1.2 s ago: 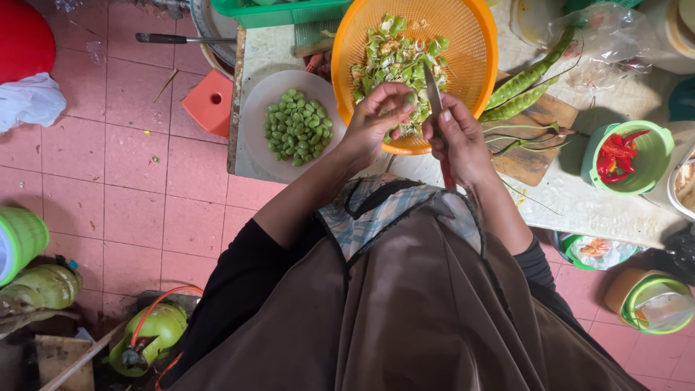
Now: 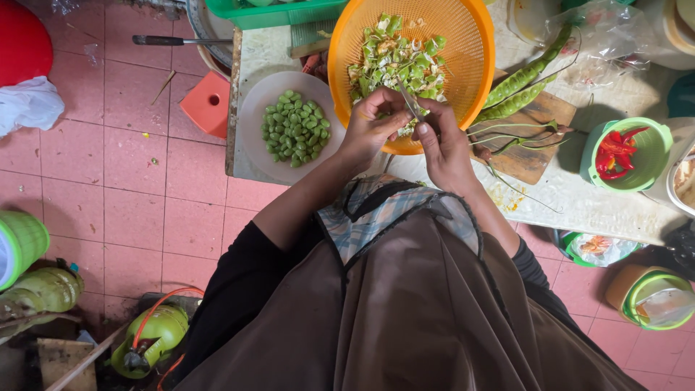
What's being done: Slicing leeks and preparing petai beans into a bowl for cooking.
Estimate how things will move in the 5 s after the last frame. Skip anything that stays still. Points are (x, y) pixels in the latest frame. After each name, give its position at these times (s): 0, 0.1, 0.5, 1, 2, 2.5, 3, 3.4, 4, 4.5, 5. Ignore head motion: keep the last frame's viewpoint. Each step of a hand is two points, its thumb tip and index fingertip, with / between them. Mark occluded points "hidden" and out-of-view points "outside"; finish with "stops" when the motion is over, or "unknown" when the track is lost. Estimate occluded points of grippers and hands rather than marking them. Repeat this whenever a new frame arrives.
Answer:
red-handled kitchen knife: (424, 123) (426, 122) (437, 112) (443, 108) (419, 119) (439, 120) (442, 124) (449, 127) (458, 125) (460, 130) (467, 128)
green petai bean: hidden hidden hidden hidden (382, 94) (409, 123) (419, 114) (435, 111) (441, 117) (440, 119) (437, 113)
left hand: (409, 113)/(409, 104) (412, 114)/(409, 106) (410, 114)/(420, 95) (378, 100)/(387, 90) (380, 108)/(373, 91) (411, 133)/(413, 122) (411, 118)/(408, 109) (417, 105)/(419, 92) (439, 114)/(435, 104) (439, 124)/(438, 111) (426, 115)/(430, 103)
right hand: (421, 125)/(421, 102) (425, 121)/(423, 103) (439, 112)/(431, 101) (443, 108)/(438, 93) (404, 119)/(414, 89) (421, 114)/(425, 102) (423, 123)/(416, 106) (451, 126)/(442, 97) (458, 125)/(450, 107) (456, 125)/(451, 115) (459, 115)/(448, 96)

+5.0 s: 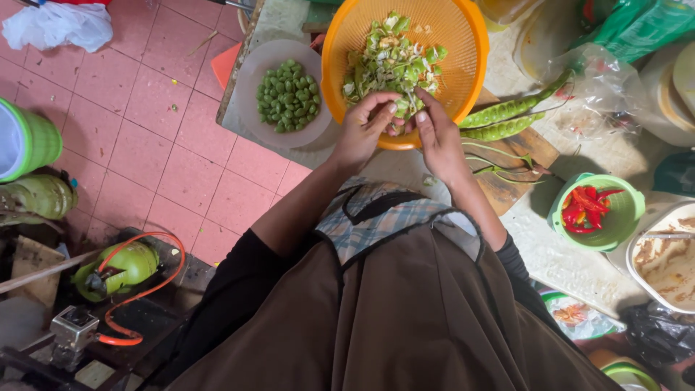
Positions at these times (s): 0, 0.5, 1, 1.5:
red-handled kitchen knife: (428, 128) (421, 126) (420, 129) (448, 115)
green petai bean: (404, 108) (402, 111) (403, 106) (371, 105)
right hand: (421, 113)/(417, 94) (417, 120)/(409, 105) (421, 123)/(408, 109) (445, 101)/(443, 80)

